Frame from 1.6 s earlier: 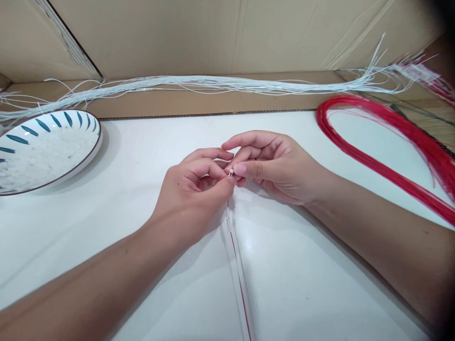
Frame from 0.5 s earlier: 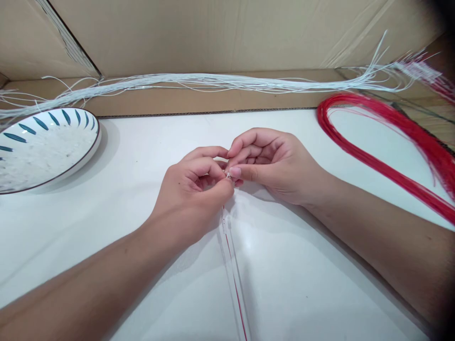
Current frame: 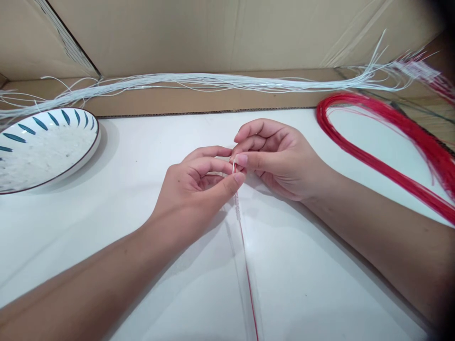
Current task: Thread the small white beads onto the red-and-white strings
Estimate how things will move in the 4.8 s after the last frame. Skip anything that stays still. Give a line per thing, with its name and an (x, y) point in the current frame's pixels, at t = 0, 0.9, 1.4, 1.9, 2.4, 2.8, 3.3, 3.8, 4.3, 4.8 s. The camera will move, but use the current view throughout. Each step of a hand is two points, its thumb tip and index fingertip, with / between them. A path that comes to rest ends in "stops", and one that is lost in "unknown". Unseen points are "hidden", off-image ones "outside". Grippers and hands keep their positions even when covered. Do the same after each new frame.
red-and-white beaded strings: (242, 237) (240, 239) (246, 239) (235, 235) (230, 235) (233, 241) stops
left hand: (248, 173)/(246, 178) (247, 171)/(247, 182) (241, 173)/(246, 177) (225, 162)/(230, 173) (227, 167)/(227, 180) (236, 177)/(236, 190) (240, 179)/(241, 194) (239, 178)/(239, 196) (239, 174)/(239, 191) (241, 176)/(241, 191)
right hand: (232, 158)/(240, 142) (232, 161)/(240, 167) (232, 156)/(236, 164) (230, 173)/(226, 176) (234, 149)/(242, 151) (235, 160)/(236, 156) (241, 159)/(239, 155) (239, 163)/(240, 159) (234, 168)/(237, 162) (235, 164)/(237, 160)

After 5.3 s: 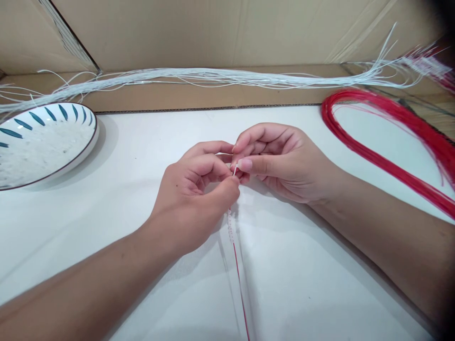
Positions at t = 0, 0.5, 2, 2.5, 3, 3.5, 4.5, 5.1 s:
red-and-white beaded strings: (233, 242) (230, 244) (239, 239) (241, 241) (236, 241) (244, 243) (233, 235) (232, 242)
left hand: (237, 178)/(240, 195) (234, 180)/(239, 194) (242, 170)/(245, 179) (244, 168)/(247, 180) (246, 180)/(254, 173) (249, 174)/(253, 187) (228, 163)/(229, 179) (233, 173)/(236, 188)
right hand: (235, 165)/(240, 152) (234, 165)/(240, 155) (234, 158)/(235, 136) (233, 158)/(234, 132) (237, 153)/(246, 130) (232, 163)/(251, 142) (232, 160)/(222, 164) (235, 156)/(241, 152)

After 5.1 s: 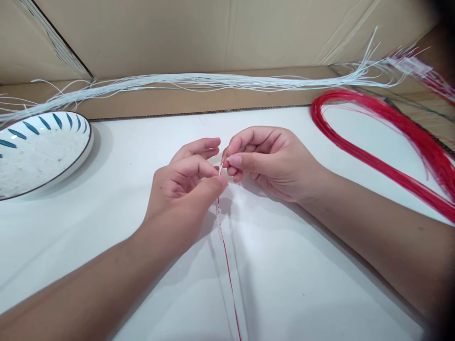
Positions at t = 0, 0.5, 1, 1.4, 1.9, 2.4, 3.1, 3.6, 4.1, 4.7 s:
small white bead: (227, 159) (229, 158) (230, 159) (229, 161) (229, 162) (226, 163) (228, 165) (227, 165) (226, 169) (228, 166)
left hand: (224, 176)/(227, 191) (230, 180)/(232, 192) (231, 180)/(227, 196) (229, 180)/(228, 195) (230, 179)/(233, 195) (228, 176)/(227, 195) (229, 177)/(229, 199) (229, 179)/(230, 199) (225, 180)/(228, 200) (228, 173)/(235, 187)
right hand: (225, 160)/(231, 155) (228, 161)/(225, 157) (224, 159)/(226, 162) (224, 159)/(225, 160) (224, 160)/(225, 162) (223, 163)/(223, 162) (225, 167)/(235, 158) (227, 166)/(235, 158) (227, 171)/(233, 165) (227, 169)/(235, 158)

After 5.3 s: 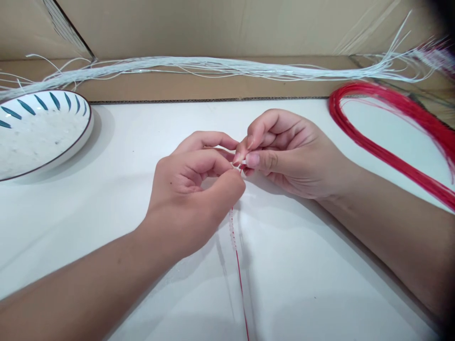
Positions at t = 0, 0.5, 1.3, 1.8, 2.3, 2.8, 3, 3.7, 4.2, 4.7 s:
red-and-white beaded strings: (235, 246) (234, 250) (234, 250) (232, 252) (247, 243) (243, 240) (244, 242) (242, 237) (243, 239) (241, 246)
small white bead: (244, 162) (243, 166) (241, 171) (240, 172) (249, 159) (267, 140) (266, 139) (261, 133) (264, 139) (258, 154)
left hand: (231, 175)/(242, 195) (237, 174)/(244, 200) (236, 179)/(236, 200) (238, 180)/(236, 203) (248, 169)/(256, 190) (245, 170)/(255, 192) (242, 170)/(253, 192) (235, 167)/(246, 194) (237, 168)/(251, 190) (243, 176)/(253, 204)
right hand: (244, 163)/(255, 148) (242, 171)/(256, 152) (239, 171)/(250, 160) (239, 170)/(248, 161) (248, 161)/(256, 144) (259, 141)/(268, 131) (263, 141)/(263, 132) (254, 131)/(255, 136) (261, 135)/(260, 146) (258, 155)/(258, 152)

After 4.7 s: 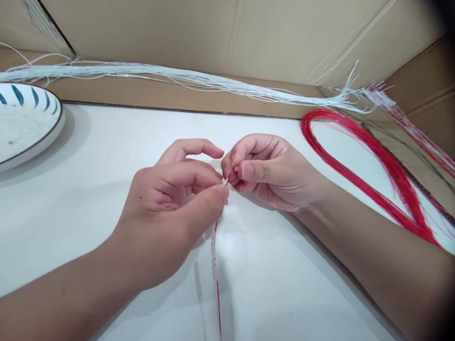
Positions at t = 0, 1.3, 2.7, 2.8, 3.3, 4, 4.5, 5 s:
red-and-white beaded strings: (215, 265) (214, 269) (219, 264) (218, 264) (212, 268) (225, 258) (228, 260) (232, 256)
small white bead: (236, 169) hidden (228, 175) (227, 176) (221, 184) (228, 169) (227, 175) (226, 170)
left hand: (222, 189)/(229, 219) (226, 189)/(230, 211) (223, 182)/(230, 204) (221, 184)/(230, 205) (223, 185)/(222, 213) (230, 185)/(230, 209) (235, 181)/(232, 204) (232, 182)/(232, 195)
right hand: (235, 171)/(236, 166) (231, 174)/(232, 172) (227, 175)/(230, 170) (226, 176)/(228, 172) (221, 183)/(227, 166) (226, 166)/(233, 147) (224, 167)/(231, 173) (225, 166)/(231, 169)

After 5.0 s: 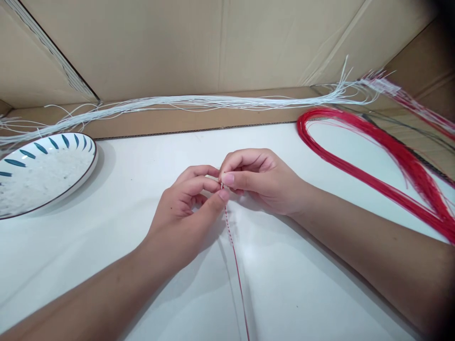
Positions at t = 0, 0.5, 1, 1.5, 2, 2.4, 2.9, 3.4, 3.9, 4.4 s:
red-and-white beaded strings: (235, 253) (212, 236) (218, 241) (223, 258) (223, 258) (224, 256) (224, 249) stops
left hand: (230, 191)/(231, 202) (199, 178)/(199, 197) (208, 182)/(208, 197) (225, 195)/(223, 209) (227, 192)/(228, 205) (224, 193)/(227, 205) (219, 186)/(217, 202) (220, 187)/(219, 202) (221, 186)/(219, 201) (222, 189)/(223, 202)
right hand: (221, 181)/(227, 182) (218, 180)/(214, 180) (223, 180)/(218, 187) (221, 171)/(222, 170) (222, 173)/(221, 173) (217, 172)/(221, 177) (220, 172)/(222, 166) (220, 167)/(223, 162) (219, 167)/(223, 164) (220, 173)/(224, 163)

